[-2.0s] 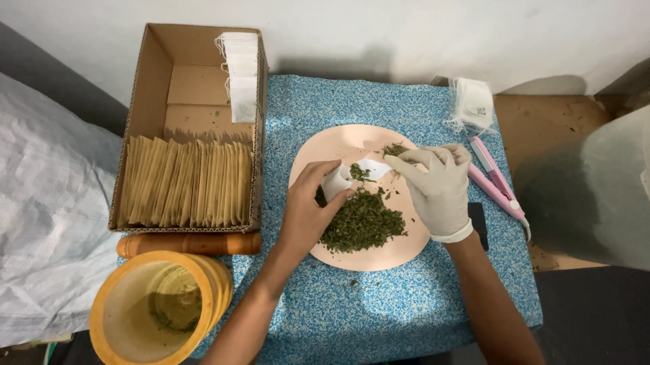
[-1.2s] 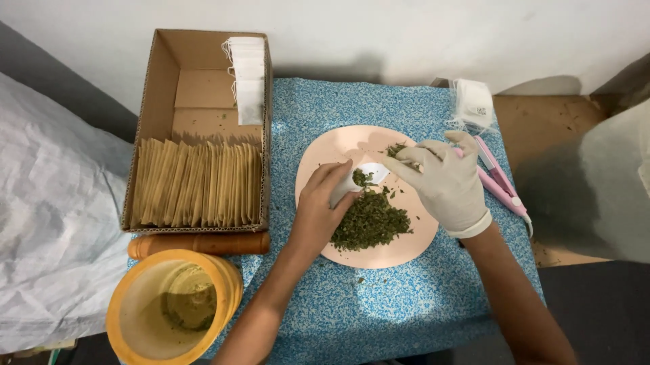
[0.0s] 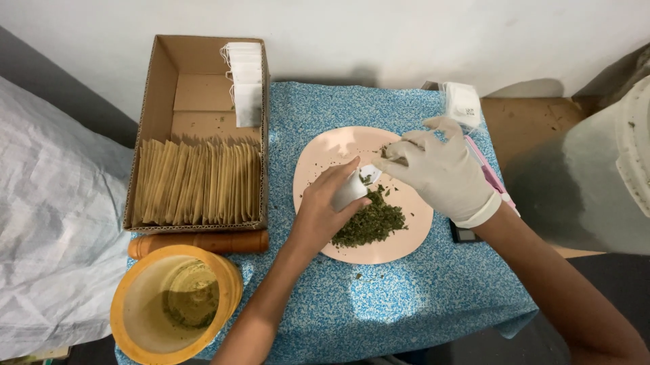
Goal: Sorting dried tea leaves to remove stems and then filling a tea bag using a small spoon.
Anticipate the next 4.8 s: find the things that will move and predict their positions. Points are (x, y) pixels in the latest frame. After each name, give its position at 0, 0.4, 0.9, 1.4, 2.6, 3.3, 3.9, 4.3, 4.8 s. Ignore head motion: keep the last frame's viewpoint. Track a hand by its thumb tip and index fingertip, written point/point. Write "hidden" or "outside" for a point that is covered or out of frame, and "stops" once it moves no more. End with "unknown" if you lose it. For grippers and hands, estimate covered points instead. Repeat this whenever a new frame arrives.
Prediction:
white tea bag: (349, 190) (352, 189) (355, 190) (350, 189) (348, 176) (343, 172) (352, 177) stops
small white plastic spoon: (378, 171) (377, 174) (372, 180) (386, 162) (410, 149) (407, 161) (395, 174) stops
left hand: (368, 202)/(359, 158) (368, 201)/(363, 158) (370, 202)/(365, 160) (368, 196)/(353, 151) (359, 189)/(345, 150) (354, 186)/(334, 141) (362, 193)/(346, 145) stops
right hand: (390, 152)/(387, 162) (393, 152)/(389, 162) (383, 164)/(377, 172) (379, 159)/(372, 149) (424, 133)/(408, 133) (421, 147)/(410, 150) (401, 164)/(391, 168) (402, 161)/(392, 166) (407, 156)/(395, 162)

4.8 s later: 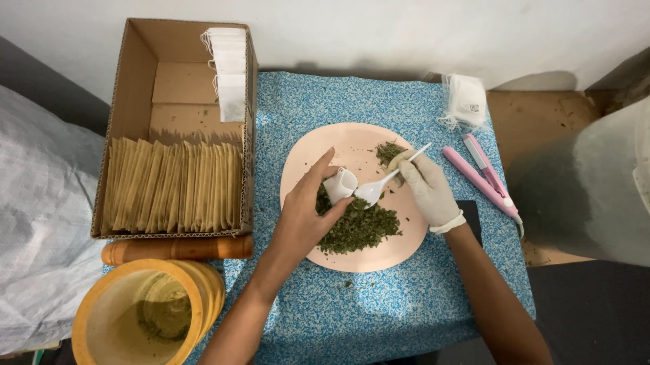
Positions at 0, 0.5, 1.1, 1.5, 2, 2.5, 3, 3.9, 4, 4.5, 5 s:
small white plastic spoon: (392, 174) (410, 168) (403, 163) (402, 165) (394, 177) (397, 175) (392, 178) (394, 166) (389, 170) (381, 177) (386, 171)
left hand: (350, 203)/(331, 150) (350, 204)/(330, 150) (353, 209)/(332, 152) (351, 207)/(334, 153) (351, 206)/(332, 152) (349, 202)/(332, 150) (347, 201)/(333, 151) (343, 196)/(314, 143) stops
right hand: (402, 160)/(389, 165) (428, 149)/(411, 158) (422, 145)/(406, 154) (417, 152)/(402, 160) (407, 168)/(395, 167) (409, 180)/(401, 172) (405, 187)/(396, 179) (408, 157)/(396, 158) (402, 159)/(390, 163) (393, 164)/(382, 168) (399, 159)/(386, 163)

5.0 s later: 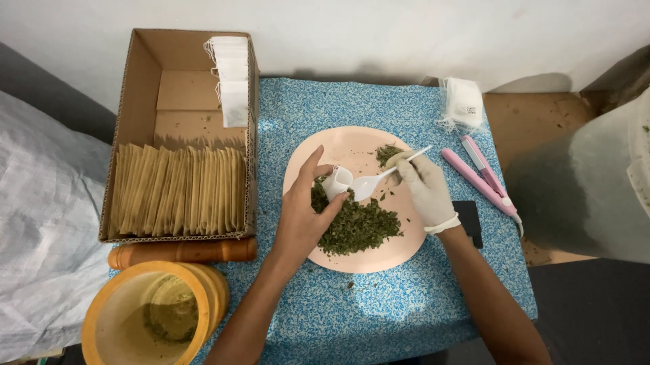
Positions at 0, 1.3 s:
right hand: (399, 160)/(387, 164) (413, 176)/(398, 173)

